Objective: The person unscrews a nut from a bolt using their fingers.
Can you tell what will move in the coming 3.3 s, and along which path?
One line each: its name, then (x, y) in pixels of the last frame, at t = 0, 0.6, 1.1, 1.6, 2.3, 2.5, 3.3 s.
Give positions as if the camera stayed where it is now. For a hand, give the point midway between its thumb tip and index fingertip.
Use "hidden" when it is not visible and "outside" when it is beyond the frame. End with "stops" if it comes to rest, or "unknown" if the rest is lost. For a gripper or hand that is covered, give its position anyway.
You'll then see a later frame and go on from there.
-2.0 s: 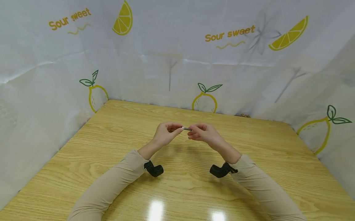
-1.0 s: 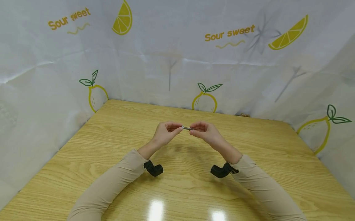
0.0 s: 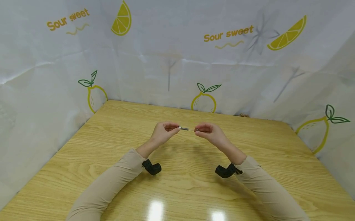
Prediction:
silver metal bolt: (184, 128) (181, 132) (179, 136) (178, 138) (178, 141) stops
small silver hex nut: (195, 130) (202, 135) (204, 139) (203, 140) (202, 144) stops
left hand: (184, 128) (182, 132) (181, 135) (180, 138) (180, 141) (180, 141) (178, 143)
right hand: (200, 131) (205, 135) (207, 140) (206, 142) (206, 145) stops

